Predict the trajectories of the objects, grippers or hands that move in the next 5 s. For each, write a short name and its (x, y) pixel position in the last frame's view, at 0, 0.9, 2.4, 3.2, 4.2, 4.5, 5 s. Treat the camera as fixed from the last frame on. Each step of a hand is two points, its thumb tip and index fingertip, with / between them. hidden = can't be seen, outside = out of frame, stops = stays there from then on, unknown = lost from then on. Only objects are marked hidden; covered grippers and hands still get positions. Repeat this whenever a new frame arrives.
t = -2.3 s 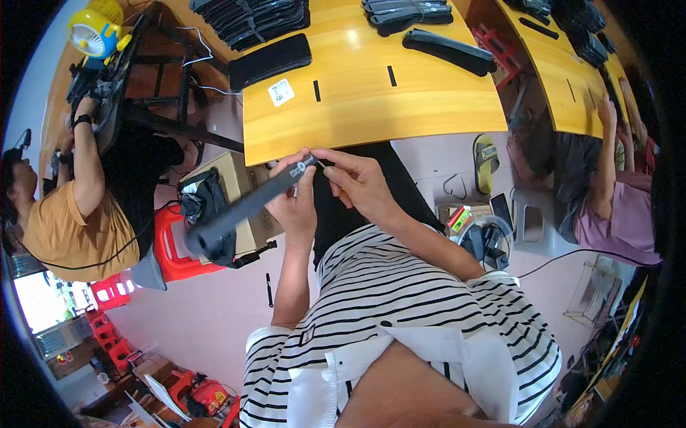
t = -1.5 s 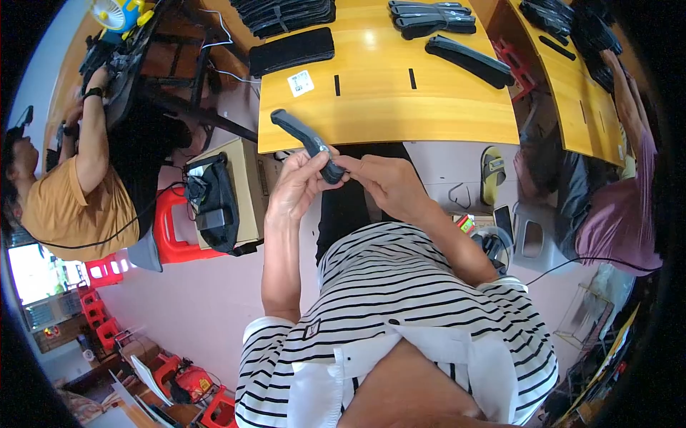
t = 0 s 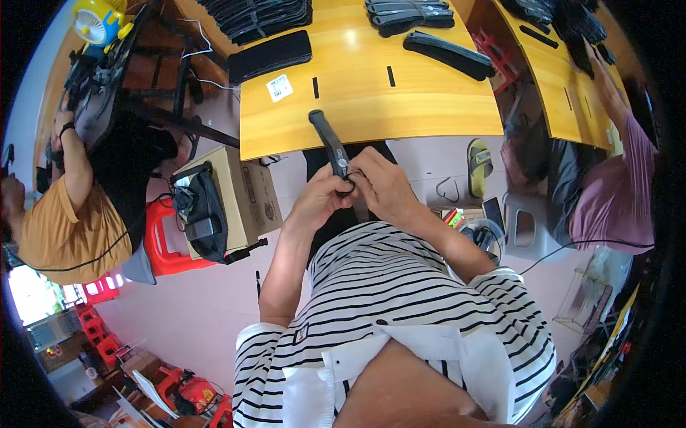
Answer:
stack of black hook-and-loop straps: (333, 148) (358, 139) (267, 118) (260, 107) stops
black strap with white logo: hidden (371, 143) (426, 120) (363, 138) (350, 77) stops
orange-handled awl: hidden (390, 121) (482, 114) hidden (407, 64) stops
left hand: (347, 183)/(353, 168) (377, 161)/(378, 170) (292, 139)/(270, 133) (339, 155)/(349, 146) (313, 83)/(311, 86) stops
right hand: (355, 175)/(356, 169) (375, 122)/(374, 132) (467, 87)/(462, 92) (404, 124)/(400, 113) (389, 71)/(395, 76) stops

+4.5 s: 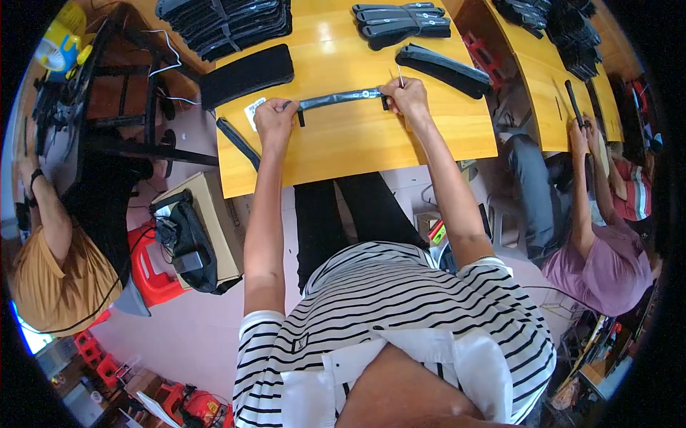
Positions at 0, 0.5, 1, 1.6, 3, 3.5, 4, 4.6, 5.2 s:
stack of black hook-and-loop straps: (240, 144) (240, 144) (240, 144) (248, 162) (227, 251) (237, 278) (243, 263) (271, 241) (304, 232)
orange-handled awl: (402, 82) (398, 82) (386, 76) (403, 154) (310, 224) (317, 219) (321, 223) (333, 223) hidden
left hand: (296, 103)/(292, 109) (297, 103)/(289, 107) (290, 106)/(281, 104) (263, 155)/(254, 165) (270, 209)/(266, 198) (292, 213)/(281, 203) (286, 218)/(281, 207) (291, 214)/(299, 207) (305, 212)/(319, 211)
right hand: (380, 88)/(387, 93) (380, 89)/(388, 95) (378, 86)/(385, 91) (386, 153)/(386, 158) (319, 229)/(295, 205) (320, 224)/(298, 201) (324, 225)/(305, 208) (334, 225)/(320, 218) (341, 223)/(319, 210)

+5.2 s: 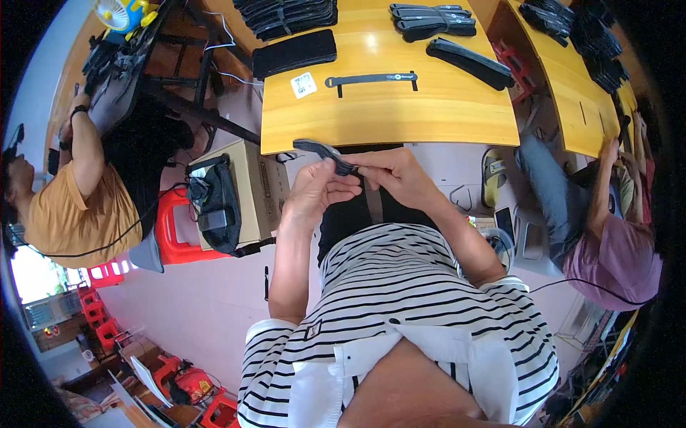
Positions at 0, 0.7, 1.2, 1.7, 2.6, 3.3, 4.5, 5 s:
stack of black hook-and-loop straps: (327, 154) (331, 149) (347, 153) (367, 147) (286, 130) (298, 115) (292, 111) (292, 111)
black strap with white logo: hidden hidden (361, 164) (374, 165) (492, 109) (472, 125) (374, 97) (373, 83)
orange-handled awl: hidden hidden hidden (387, 154) (537, 118) hidden (444, 97) (436, 81)
left hand: (332, 160)/(345, 164) (353, 179)/(357, 162) (363, 190)/(368, 181) (374, 174)/(380, 183) (299, 154)/(296, 144) (316, 128)/(299, 119) (330, 98)/(331, 101) (330, 88)/(329, 91)
right hand: (364, 173)/(345, 156) (370, 177)/(355, 167) (378, 161)/(366, 147) (376, 160)/(375, 153) (531, 79)/(531, 85) (493, 130)/(492, 125) (424, 97)/(426, 99) (418, 83)/(421, 87)

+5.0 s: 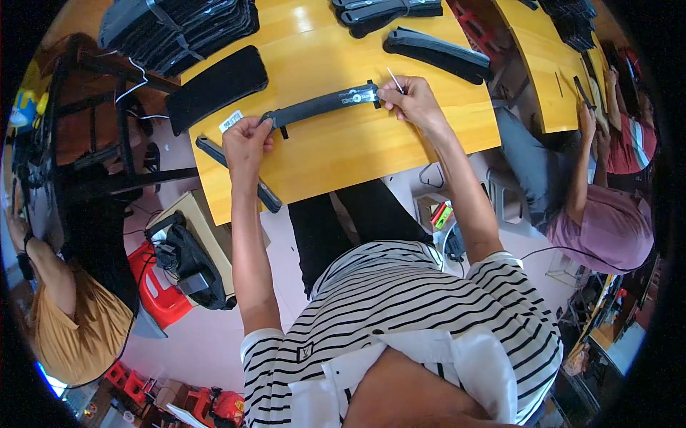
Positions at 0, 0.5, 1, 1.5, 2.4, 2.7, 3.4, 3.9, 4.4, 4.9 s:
orange-handled awl: (399, 86) (395, 86) (392, 85) (391, 85) (390, 84) (391, 84) (389, 85) (384, 84) (387, 80) (353, 163)
left hand: (269, 122)/(269, 124) (271, 121)/(270, 123) (270, 121)/(268, 122) (269, 120)/(268, 123) (270, 119)/(267, 123) (272, 118)/(268, 122) (271, 119)/(268, 124) (269, 119)/(265, 125) (271, 118)/(261, 122) (229, 120)/(218, 126)
right hand: (378, 93)/(381, 96) (378, 90)/(381, 96) (380, 91)/(384, 101) (380, 92)/(383, 100) (379, 91)/(382, 98) (380, 91)/(384, 99) (380, 91)/(382, 96) (380, 88)/(381, 92) (380, 88)/(383, 90) (373, 132)/(370, 130)

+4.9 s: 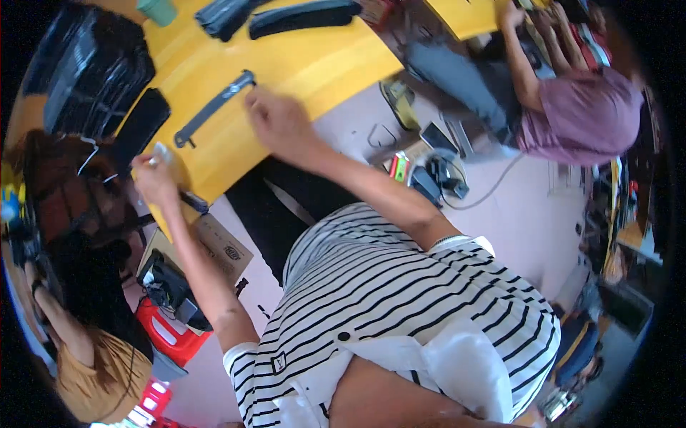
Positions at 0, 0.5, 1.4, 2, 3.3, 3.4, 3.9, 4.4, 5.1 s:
stack of black hook-and-loop straps: (184, 197) (164, 198) (183, 246) (189, 227) (188, 229) (189, 230) (184, 242) (184, 248) (200, 301)
orange-handled awl: (255, 146) (247, 250) (249, 229) (250, 212) (248, 213) (247, 212) (245, 219) (246, 218) (254, 246)
left hand: (154, 152)/(149, 161) (173, 194)/(174, 208) (211, 246)/(212, 231) (212, 224)/(210, 212) (214, 219)/(210, 210) (214, 219)/(209, 211) (217, 220)/(206, 215) (220, 217)/(207, 213) (228, 237)/(217, 236)
right hand: (255, 110)/(253, 110) (256, 247)/(255, 242) (240, 250)/(226, 232) (260, 212)/(240, 206) (261, 213)/(248, 207) (261, 212)/(244, 205) (258, 219)/(235, 205) (257, 219)/(231, 203) (250, 238)/(229, 225)

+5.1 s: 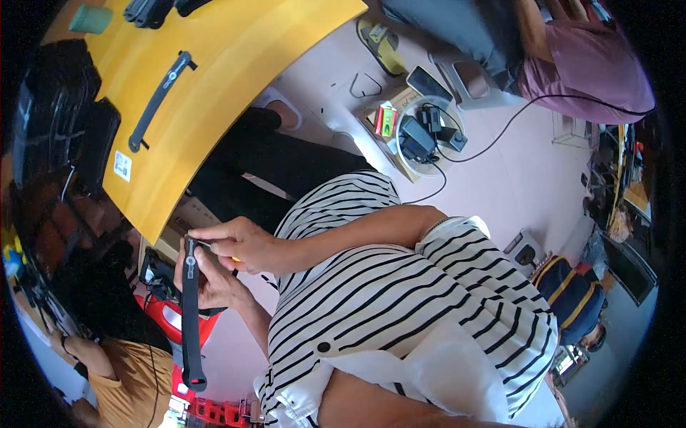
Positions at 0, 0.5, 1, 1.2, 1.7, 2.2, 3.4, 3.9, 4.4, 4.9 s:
stack of black hook-and-loop straps: (191, 305) (182, 310) (165, 289) (167, 277) (172, 255) (171, 241) (184, 226) (188, 226) (183, 221) (197, 207)
black strap with white logo: hidden hidden hidden hidden hidden hidden hidden hidden (203, 234) (190, 188)
orange-handled awl: (221, 253) hidden hidden hidden hidden (219, 240) (223, 226) (209, 200) (195, 169) (181, 133)
left hand: (195, 249)/(185, 250) (192, 262)/(184, 261) (178, 280)/(174, 268) (178, 283)/(174, 268) (193, 260)/(190, 245) (202, 244)/(201, 229) (219, 241)/(212, 219) (237, 249)/(229, 226) (217, 236)/(221, 224) (233, 234)/(232, 220)
right hand: (213, 247)/(193, 235) (212, 253)/(186, 238) (222, 258)/(191, 256) (228, 265)/(189, 269) (222, 255)/(197, 257) (226, 244)/(202, 242) (224, 247)/(210, 236) (222, 232)/(220, 230) (194, 232)/(195, 230) (145, 127)/(149, 124)

